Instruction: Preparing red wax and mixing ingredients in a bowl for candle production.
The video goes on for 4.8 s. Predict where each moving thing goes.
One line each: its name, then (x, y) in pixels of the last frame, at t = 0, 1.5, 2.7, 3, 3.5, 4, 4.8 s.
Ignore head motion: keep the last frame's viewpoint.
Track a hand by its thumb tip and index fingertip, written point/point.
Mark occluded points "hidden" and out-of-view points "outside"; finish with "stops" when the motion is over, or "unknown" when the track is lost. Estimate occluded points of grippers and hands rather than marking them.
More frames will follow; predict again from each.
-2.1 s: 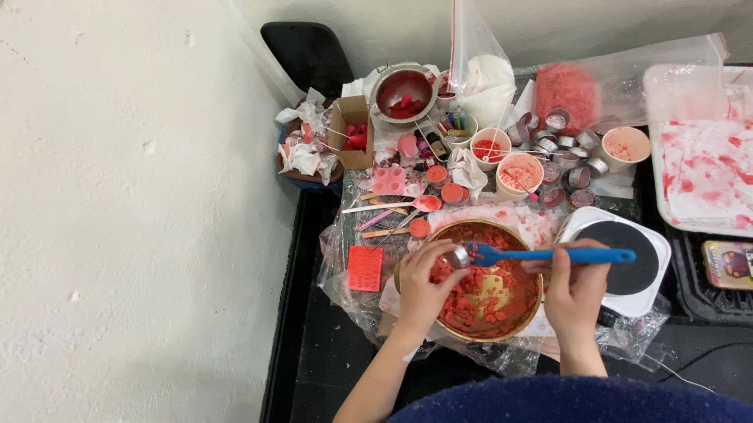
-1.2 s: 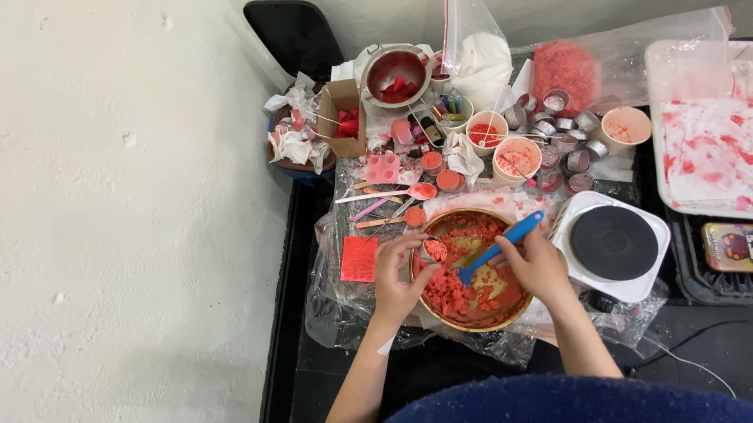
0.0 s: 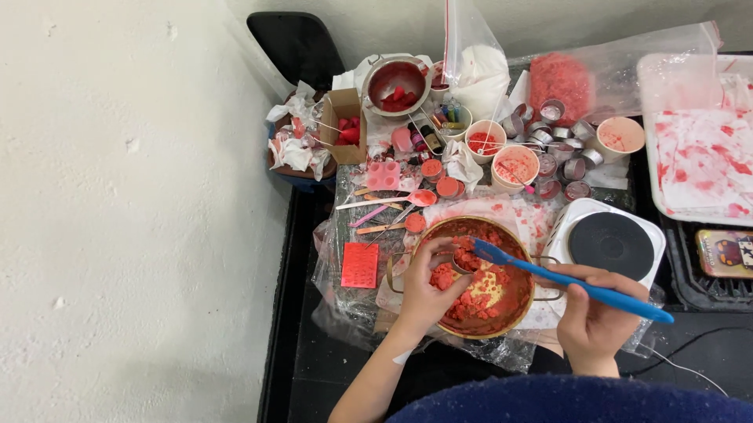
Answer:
blue silicone spatula: (565, 280) (576, 267) (478, 216) (468, 229) (503, 222) (570, 232) (539, 294)
small metal tealight cup: (465, 261) (430, 257) (411, 239) (414, 245) (410, 251) (472, 254) (474, 251)
left hand: (472, 277)/(450, 242) (436, 270)/(420, 243) (414, 253)/(393, 229) (414, 258)/(392, 233) (413, 265)/(387, 239) (478, 273)/(452, 233) (476, 265)/(465, 249)
right hand: (574, 282)/(598, 278) (595, 259)/(597, 259) (481, 205)/(481, 202) (469, 218)/(464, 223) (511, 208)/(507, 208) (580, 222)/(584, 220) (541, 291)/(551, 289)

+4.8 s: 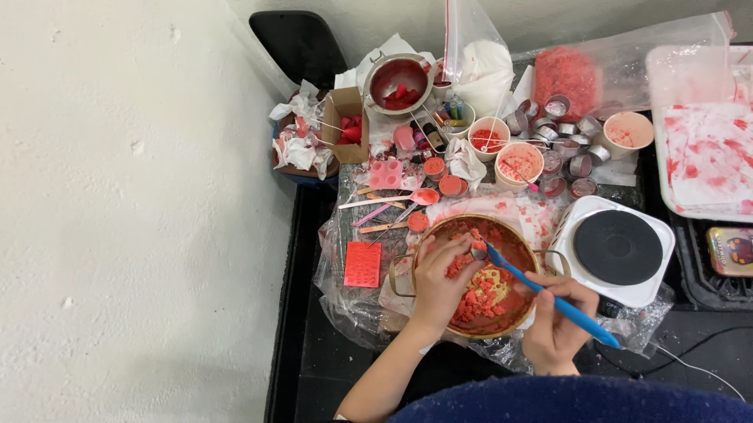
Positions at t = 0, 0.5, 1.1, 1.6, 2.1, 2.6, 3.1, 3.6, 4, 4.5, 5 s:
blue silicone spatula: (544, 293) (578, 273) (560, 280) (525, 256) (506, 250) (580, 260) (573, 273) (574, 285) (539, 293) (527, 299) (566, 290)
small metal tealight cup: (478, 249) (464, 247) (458, 258) (439, 259) (447, 257) (452, 249) (466, 245) (464, 246) (467, 243) (472, 251) (460, 246)
left hand: (480, 263)/(468, 247) (466, 261)/(455, 235) (461, 273)/(449, 232) (446, 273)/(432, 246) (447, 267)/(445, 245) (450, 262)/(451, 239) (465, 256)/(462, 235) (467, 258)/(459, 240) (470, 259)/(462, 238) (475, 266)/(463, 241) (455, 264)/(451, 235)
right hand: (545, 289)/(556, 287) (607, 273)/(606, 273) (588, 279)/(588, 275) (529, 250)/(537, 247) (512, 244)/(517, 241) (598, 256)/(608, 255) (584, 272)/(602, 278) (588, 286)/(607, 295) (540, 297)/(561, 298) (524, 300)/(534, 300) (577, 295)/(593, 292)

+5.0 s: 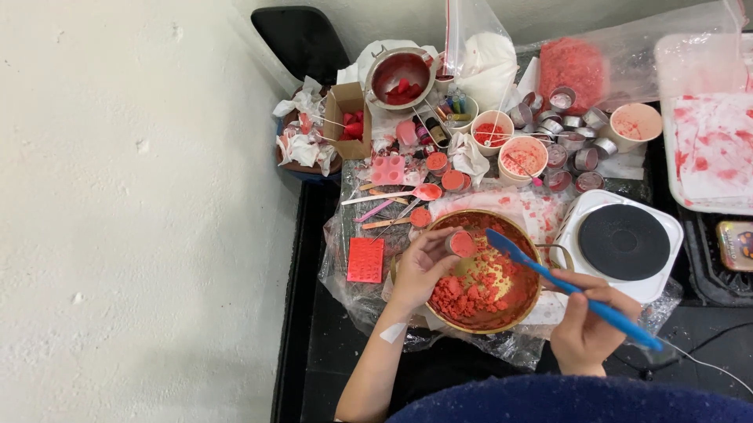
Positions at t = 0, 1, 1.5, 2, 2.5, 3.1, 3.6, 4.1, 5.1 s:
blue silicone spatula: (566, 287) (526, 292) (528, 302) (554, 260) (505, 261) (510, 262) (497, 253) (496, 252) (557, 250)
small metal tealight cup: (460, 243) (451, 244) (449, 240) (430, 239) (431, 248) (407, 238) (414, 231) (407, 233) (447, 248)
left hand: (455, 261)/(452, 232) (434, 245)/(446, 230) (445, 254)/(442, 228) (418, 247)/(422, 221) (432, 262)/(428, 229) (412, 252)/(401, 223) (417, 245)/(406, 218) (409, 245)/(402, 219) (452, 265)/(439, 232)
right hand: (577, 291)/(594, 289) (552, 328)/(535, 311) (558, 317)/(533, 313) (562, 257)/(561, 250) (508, 263)/(508, 254) (529, 258)/(531, 254) (502, 253)/(506, 243) (510, 245)/(509, 242) (579, 251)/(585, 243)

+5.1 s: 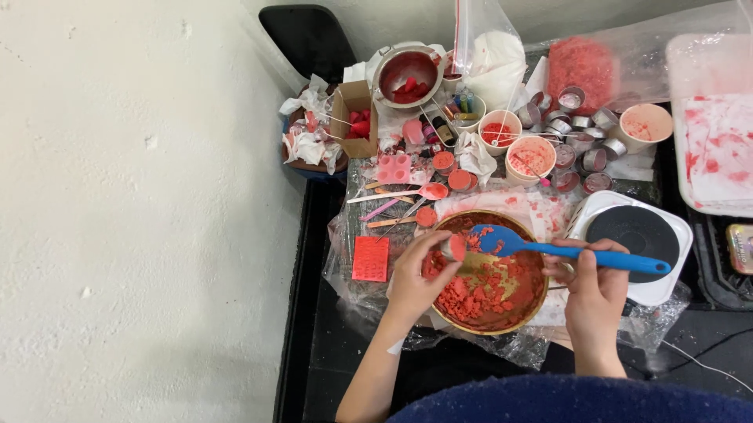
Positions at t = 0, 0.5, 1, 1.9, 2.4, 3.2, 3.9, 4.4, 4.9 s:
blue silicone spatula: (565, 251) (563, 272) (517, 284) (529, 304) (562, 300) (560, 308) (529, 289) (466, 294) (466, 294)
small metal tealight cup: (453, 247) (475, 246) (478, 249) (459, 244) (465, 250) (467, 252) (457, 243) (462, 252) (489, 243)
left hand: (459, 264)/(445, 231) (482, 269)/(475, 240) (485, 268)/(469, 241) (463, 260)/(453, 236) (466, 267)/(459, 240) (468, 271)/(455, 243) (458, 263)/(444, 235) (447, 261)/(453, 230) (371, 267)/(376, 258)
right hand: (587, 253)/(594, 244) (566, 273)/(583, 268) (515, 291)/(525, 289) (551, 322)/(541, 317) (595, 318)/(577, 309) (596, 334)/(567, 316) (529, 295)/(520, 289) (462, 278)/(471, 229) (481, 257)/(495, 225)

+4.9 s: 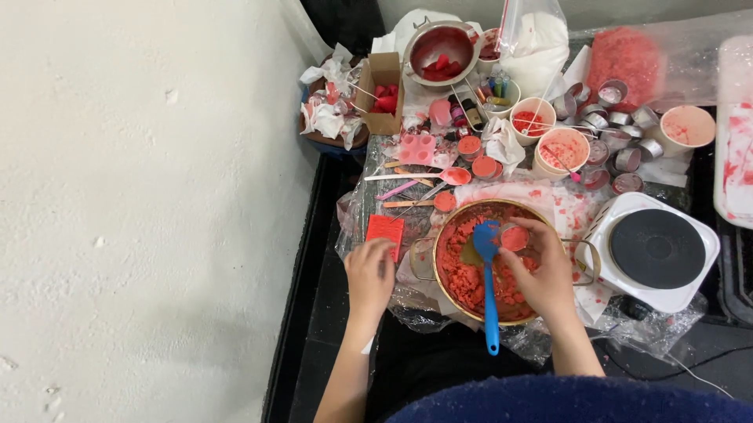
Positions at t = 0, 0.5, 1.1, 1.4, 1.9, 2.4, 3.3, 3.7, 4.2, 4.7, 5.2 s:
small metal tealight cup: (513, 239) (513, 243) (511, 245) (514, 245) (513, 245) (513, 246) (519, 185) (514, 192) stops
left hand: (385, 252)/(391, 243) (406, 268)/(410, 260) (433, 253)/(441, 248) (400, 237)/(404, 229) (426, 250)/(425, 240) (446, 259)/(438, 258) (456, 275)/(456, 247) (468, 280)/(460, 278) (533, 310)/(542, 263) (530, 291)/(535, 241) (560, 297)/(552, 223)
right hand: (501, 252)/(520, 221) (502, 257)/(521, 227) (499, 259)/(519, 228) (503, 259)/(522, 229) (501, 259)/(521, 229) (502, 259)/(522, 230) (512, 192)/(533, 179) (541, 235)/(534, 223) (563, 252)/(498, 244) (554, 255)/(507, 242) (533, 261)/(508, 235)

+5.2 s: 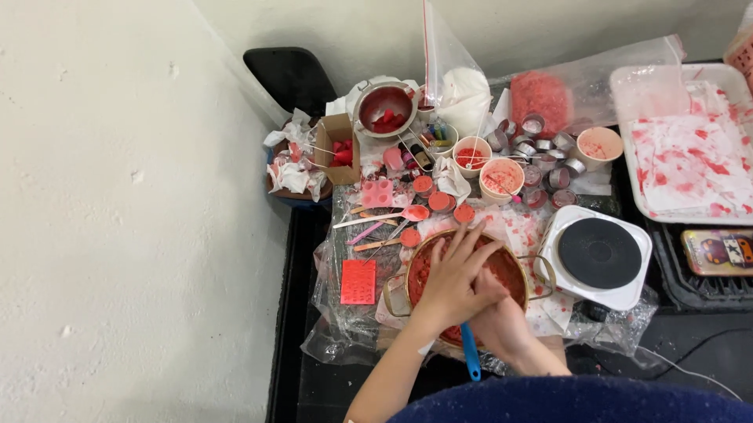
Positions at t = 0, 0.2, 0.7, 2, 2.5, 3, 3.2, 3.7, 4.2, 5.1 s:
blue silicone spatula: (466, 334) (466, 334) (466, 334) (490, 282) (481, 258) (492, 260) (467, 276) (473, 249) (469, 252) (464, 258)
left hand: (516, 300)/(498, 233) (498, 267)/(495, 236) (428, 298)/(436, 283) (411, 273)/(415, 254) stops
right hand: (489, 270)/(466, 250) (507, 270)/(467, 260) (505, 305)/(476, 269) (489, 288)/(483, 285) (473, 266)/(474, 258) (486, 263)/(479, 261) (464, 276)/(467, 270) (461, 251)/(468, 243) (468, 249)/(470, 244) (458, 258)/(461, 248)

